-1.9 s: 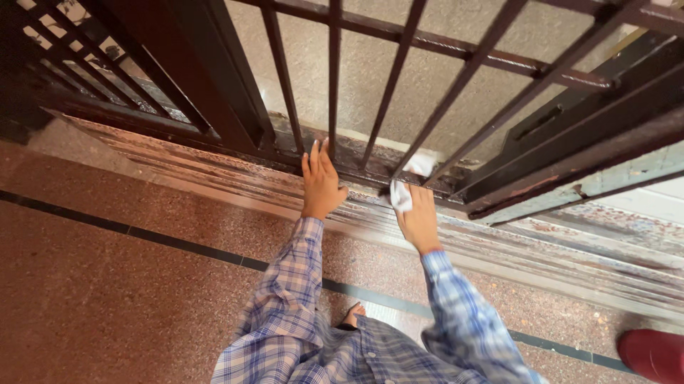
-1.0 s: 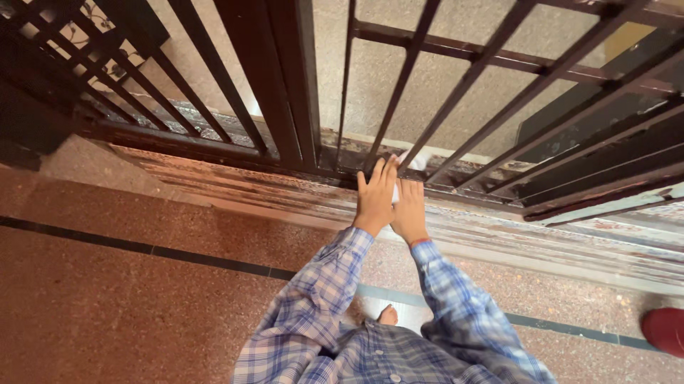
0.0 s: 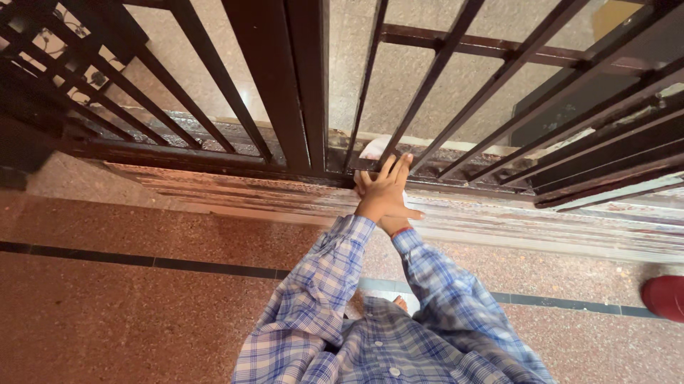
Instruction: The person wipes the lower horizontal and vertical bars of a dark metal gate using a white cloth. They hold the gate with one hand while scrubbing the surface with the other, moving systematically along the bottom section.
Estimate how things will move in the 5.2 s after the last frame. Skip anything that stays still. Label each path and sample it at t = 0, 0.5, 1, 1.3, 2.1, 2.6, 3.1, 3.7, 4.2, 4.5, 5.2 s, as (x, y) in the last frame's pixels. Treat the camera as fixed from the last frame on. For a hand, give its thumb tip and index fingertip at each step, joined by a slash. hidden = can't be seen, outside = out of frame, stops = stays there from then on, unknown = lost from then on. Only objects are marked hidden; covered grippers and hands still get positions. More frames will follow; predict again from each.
white cloth: (376, 151) (359, 156) (424, 163) (445, 178) (483, 261) (542, 204) (537, 200) (535, 198) outside outside (577, 190)
left hand: (419, 221)/(406, 158) (414, 217)/(397, 160) (416, 213)/(397, 159) (419, 214)/(400, 158) (428, 209)/(393, 166) (416, 204)/(390, 165) (415, 203)/(388, 164) (416, 200)/(387, 161) stops
right hand: (363, 187)/(372, 169) (361, 192)/(370, 169) (410, 190)/(420, 157) (429, 205)/(438, 181) (500, 244)/(486, 239) (526, 221)/(548, 191) (520, 216)/(539, 188) (524, 213)/(536, 191) outside outside (563, 207)/(589, 181)

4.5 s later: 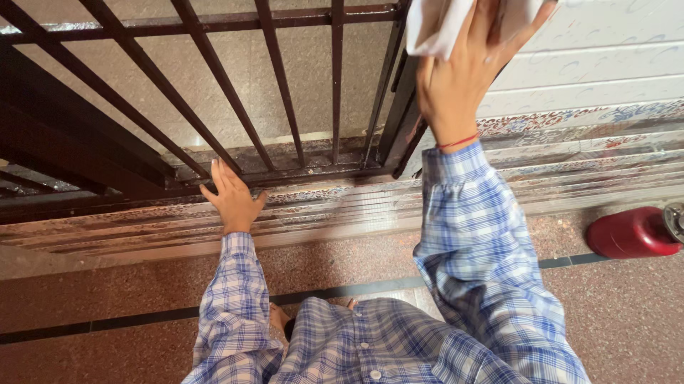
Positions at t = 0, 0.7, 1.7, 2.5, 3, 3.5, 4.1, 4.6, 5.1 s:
white cloth: (460, 23) (395, 158) (417, 31) (391, 155) (440, 57) (432, 37) (409, 136) (414, 119) (486, 66)
right hand: (438, 31)/outside (391, 176)/(400, 147) (424, 41)/outside (377, 172)/(400, 146) (399, 76)/(441, 45) (425, 27)/outside (387, 150)/(412, 126) (388, 136)/(419, 107) (433, 54)/(437, 32)

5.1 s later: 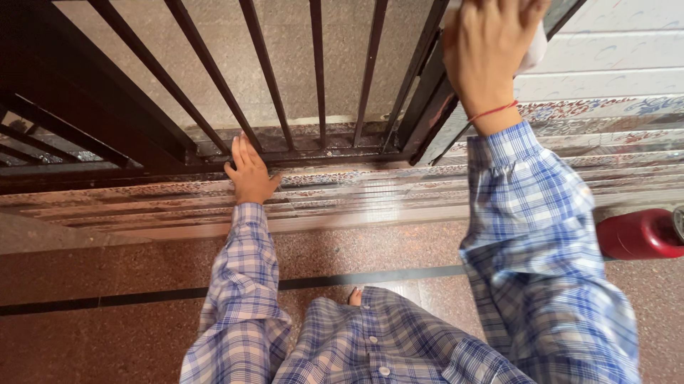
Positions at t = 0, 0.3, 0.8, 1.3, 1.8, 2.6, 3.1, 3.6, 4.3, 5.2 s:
white cloth: (524, 45) (447, 65) (403, 146) (473, 54) (489, 5) (422, 140) (439, 99) (538, 41) (439, 122) (408, 193)
right hand: (469, 30)/(475, 7) (432, 91)/(437, 71) (397, 160)/(394, 147) (432, 79)/(459, 60) (449, 19)/outside (406, 154)/(420, 130) (416, 116)/(435, 106) (480, 8)/outside (417, 117)/(405, 107) (422, 178)/(413, 183)

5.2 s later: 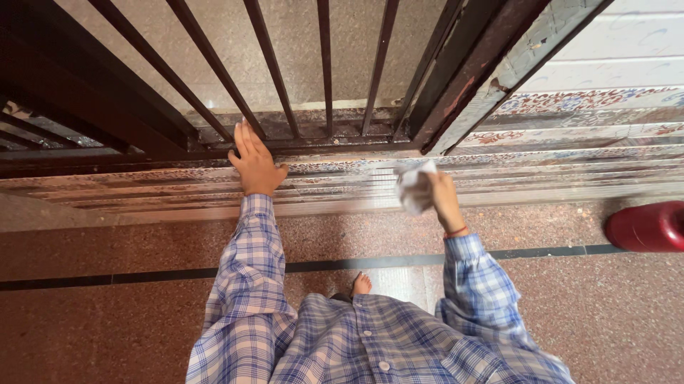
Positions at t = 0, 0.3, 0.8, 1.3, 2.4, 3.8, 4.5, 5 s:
white cloth: (416, 186) (427, 124) (404, 136) (413, 148) (415, 139) (448, 65) (395, 95) (417, 94)
left hand: (287, 165)/(244, 126) (284, 165)/(242, 126) (287, 164)/(243, 128) (288, 164)/(243, 129) (290, 165)/(245, 127) (285, 164)/(240, 125) (286, 164)/(240, 124) (301, 148)/(236, 132)
right hand: (431, 171)/(421, 175) (421, 133)/(426, 110) (384, 161)/(397, 128) (392, 165)/(401, 152) (409, 143)/(405, 141) (443, 85)/(446, 56) (392, 109)/(390, 100) (417, 108)/(396, 113)

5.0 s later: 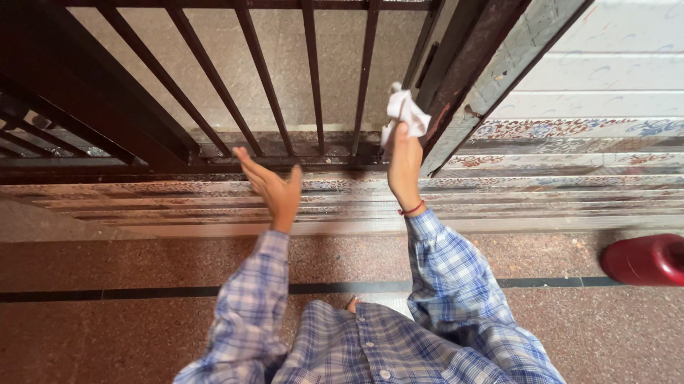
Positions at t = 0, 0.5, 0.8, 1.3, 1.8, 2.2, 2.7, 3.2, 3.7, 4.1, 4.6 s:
white cloth: (405, 115) (409, 106) (435, 23) (415, 65) (404, 83) outside (381, 145) (402, 122) outside (431, 42) outside
left hand: (298, 162)/(237, 145) (320, 55)/(276, 3) (335, 58)/outside (323, 38)/outside (330, 33)/outside (334, 37)/outside stops
right hand: (404, 128)/(386, 132) (417, 113)/(404, 135) (436, 36)/(449, 8) (412, 71)/(406, 62) (409, 96)/(399, 94) outside (390, 138)/(391, 124) (412, 122)/(403, 112) outside (445, 39)/outside outside

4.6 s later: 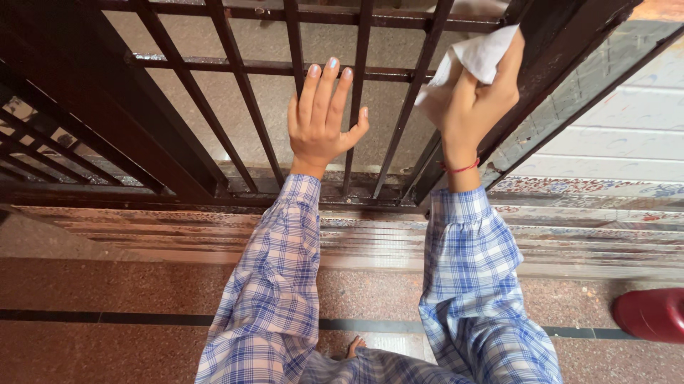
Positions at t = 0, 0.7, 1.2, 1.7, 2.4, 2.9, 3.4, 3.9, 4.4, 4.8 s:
white cloth: (470, 62) (466, 59) (467, 56) (440, 102) (409, 164) (422, 160) (461, 73) (417, 132) stops
left hand: (361, 103)/(348, 71) (363, 102)/(350, 71) (364, 103)/(351, 73) (365, 101)/(351, 71) (368, 98)/(356, 68) (365, 97)/(352, 66) (365, 97)/(351, 67) (380, 107)/(351, 72) (458, 301)/(443, 288) (463, 313)/(462, 290)
right hand: (479, 57)/(511, 20) (479, 52)/(501, 19) (484, 44)/(492, 19) (454, 95)/(461, 76) (417, 166)/(424, 154) (425, 163)/(414, 154) (470, 72)/(485, 47) (430, 127)/(431, 117) (425, 129)/(432, 117) (426, 132)/(438, 117)

